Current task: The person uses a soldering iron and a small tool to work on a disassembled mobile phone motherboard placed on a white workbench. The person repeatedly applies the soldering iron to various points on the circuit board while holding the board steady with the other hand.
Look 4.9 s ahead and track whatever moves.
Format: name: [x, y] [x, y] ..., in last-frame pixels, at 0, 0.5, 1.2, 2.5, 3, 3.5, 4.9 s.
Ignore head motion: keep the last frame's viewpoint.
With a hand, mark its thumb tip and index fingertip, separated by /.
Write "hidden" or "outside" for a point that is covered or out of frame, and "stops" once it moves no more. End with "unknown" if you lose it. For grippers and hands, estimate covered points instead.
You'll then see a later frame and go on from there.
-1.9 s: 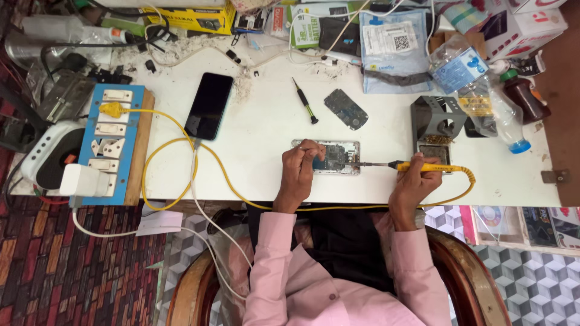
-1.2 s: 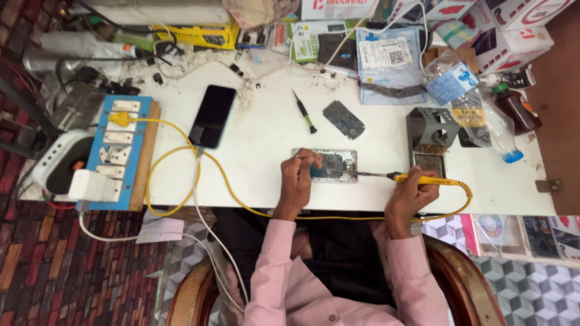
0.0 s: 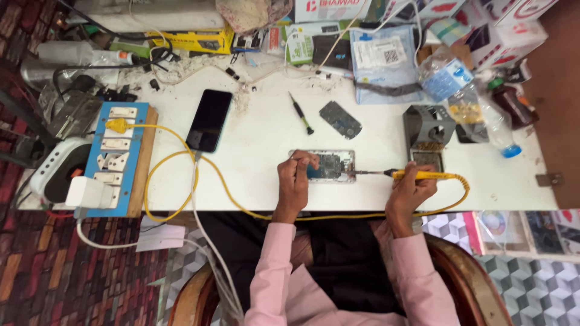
yellow soldering iron: [407, 175] [408, 176] [411, 190] [415, 177] [415, 177] [418, 179] [410, 181]
thin metal tweezers: [304, 160] [306, 165] [304, 156] [311, 151] [315, 153] [314, 151] [311, 150]
left hand: [306, 155]/[313, 167] [307, 159]/[314, 171] [298, 148]/[309, 159] [302, 140]/[313, 144] [313, 144]/[321, 152] stops
right hand: [414, 160]/[410, 170] [411, 163]/[406, 174] [417, 178]/[411, 187] [418, 164]/[416, 173] [419, 164]/[417, 172] [426, 167]/[422, 177] [417, 168]/[415, 177]

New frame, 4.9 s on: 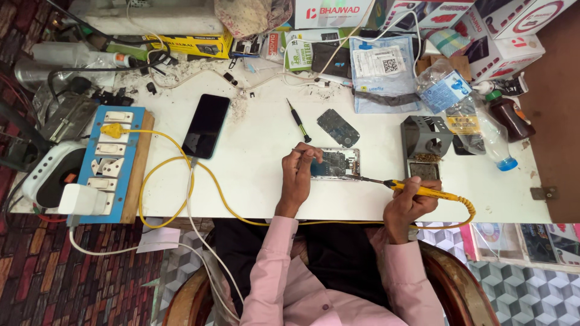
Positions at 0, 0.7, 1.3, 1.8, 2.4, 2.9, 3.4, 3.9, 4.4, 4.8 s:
right hand: [416, 176]/[414, 184] [419, 178]/[416, 189] [421, 178]/[418, 185] [411, 177]/[410, 183] [405, 174]/[402, 180] [408, 173]/[405, 181] [409, 170]/[406, 178] stops

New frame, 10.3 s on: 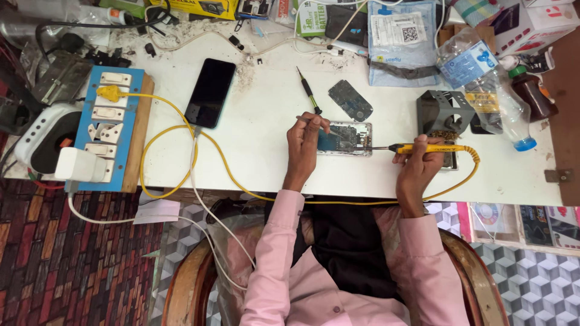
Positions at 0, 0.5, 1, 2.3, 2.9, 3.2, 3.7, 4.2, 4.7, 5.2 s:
thin metal tweezers: [316, 126] [317, 127] [315, 126] [299, 129] [281, 129] [297, 121] [297, 116] [294, 125] [297, 124] [299, 125]
left hand: [318, 117]/[326, 129] [317, 117]/[325, 131] [317, 117]/[325, 130] [290, 118]/[301, 118] [270, 119]/[285, 122] [288, 109]/[298, 108] [290, 103]/[298, 102] [293, 112]/[304, 114] [298, 113]/[307, 118] [299, 114]/[308, 122]

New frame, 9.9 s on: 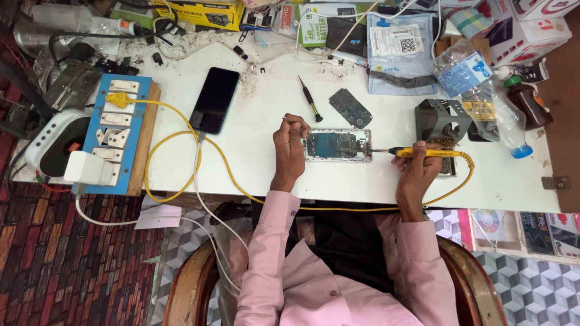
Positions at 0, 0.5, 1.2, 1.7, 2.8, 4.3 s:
yellow soldering iron: [414, 152] [423, 158] [425, 161] [420, 164] [415, 161] [421, 168]
right hand: [422, 139]/[416, 147] [439, 148]/[431, 154] [439, 152]/[432, 156] [434, 156]/[429, 158] [425, 154]/[422, 155] [434, 160]/[429, 164]

